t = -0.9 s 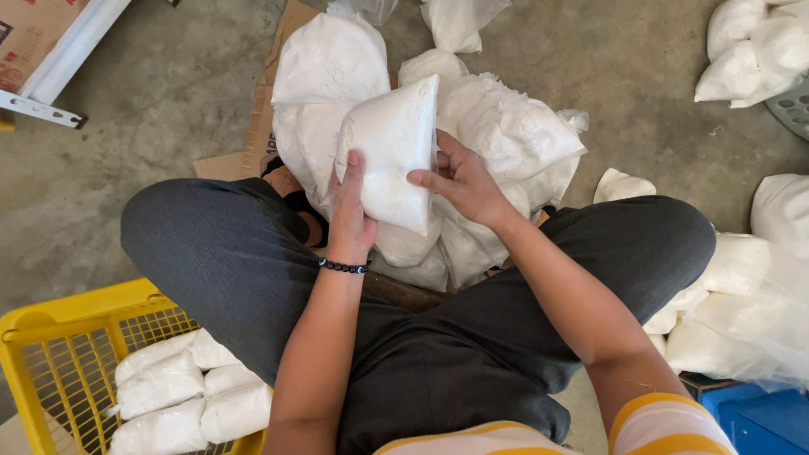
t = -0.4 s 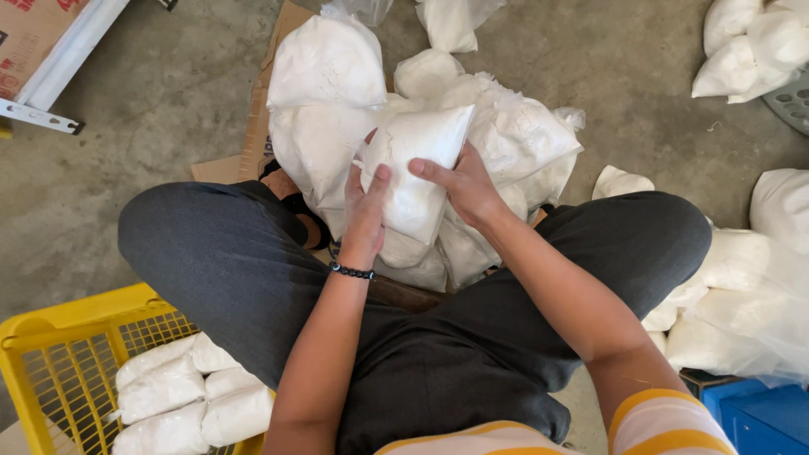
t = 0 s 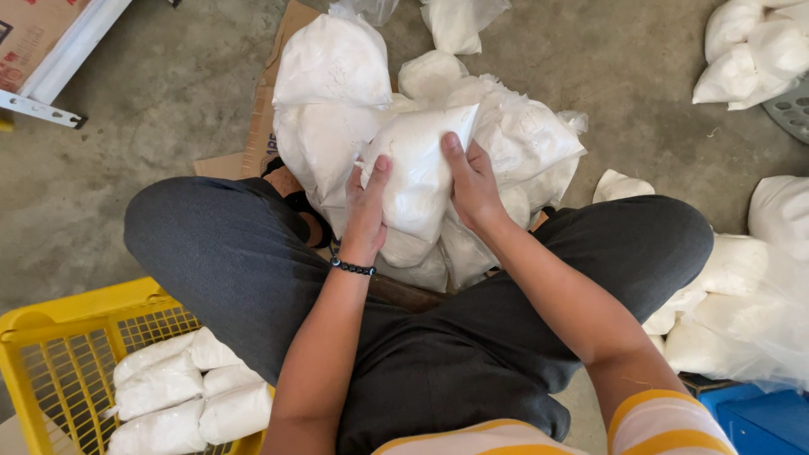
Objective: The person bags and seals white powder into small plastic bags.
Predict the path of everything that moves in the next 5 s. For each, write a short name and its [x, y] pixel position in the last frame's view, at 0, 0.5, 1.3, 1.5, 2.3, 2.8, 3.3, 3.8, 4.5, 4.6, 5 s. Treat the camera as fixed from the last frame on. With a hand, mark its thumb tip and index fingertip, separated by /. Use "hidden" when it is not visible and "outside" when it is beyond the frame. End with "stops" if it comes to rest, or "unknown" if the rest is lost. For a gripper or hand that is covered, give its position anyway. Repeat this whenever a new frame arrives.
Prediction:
small sealed bag of white powder: [417, 167] [417, 171] [437, 229] [426, 223] [364, 135] [379, 154] stops
left hand: [382, 160]/[381, 145] [383, 161]/[379, 148] [418, 178]/[420, 185] [396, 169]/[398, 171] [332, 148]/[320, 136] [382, 180]/[361, 169] [379, 191]/[356, 181] [377, 194]/[357, 180] [379, 192]/[361, 181] [379, 191]/[361, 180] [383, 199]/[361, 181]
right hand: [449, 139]/[430, 134] [461, 126]/[455, 114] [446, 195]/[437, 162] [433, 184]/[431, 171] [439, 127]/[431, 101] [413, 159]/[401, 122] [427, 178]/[396, 130] [420, 176]/[396, 130] [417, 173]/[396, 129] [417, 174]/[397, 129] [408, 169]/[395, 129]

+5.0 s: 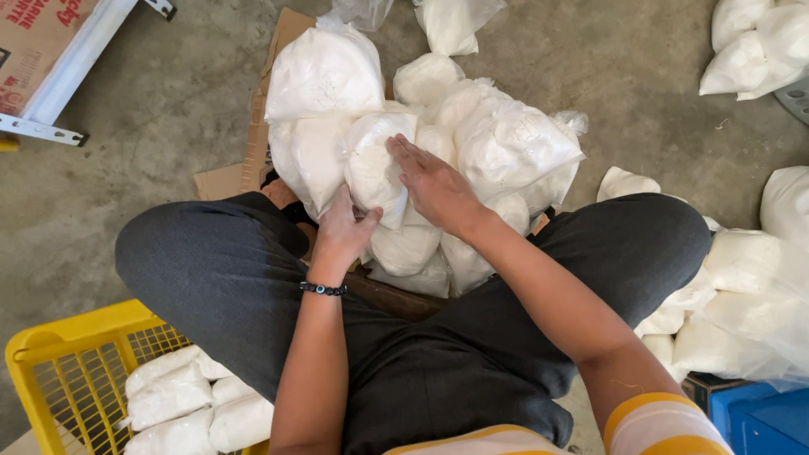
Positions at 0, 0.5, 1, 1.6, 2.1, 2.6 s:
small plump bag of white powder: [426, 78] [426, 78] [426, 78] [426, 78] [445, 77] [431, 82]
left hand: [381, 209]/[359, 191] [377, 198]/[357, 194] [404, 87]/[378, 67] [424, 106]/[420, 97] [431, 62]/[428, 64] [406, 102]/[399, 94]
right hand: [405, 179]/[391, 139] [412, 159]/[405, 118] [494, 29]/[486, 9] [481, 88]/[472, 76] [450, 98]/[444, 66] [452, 85]/[453, 83]

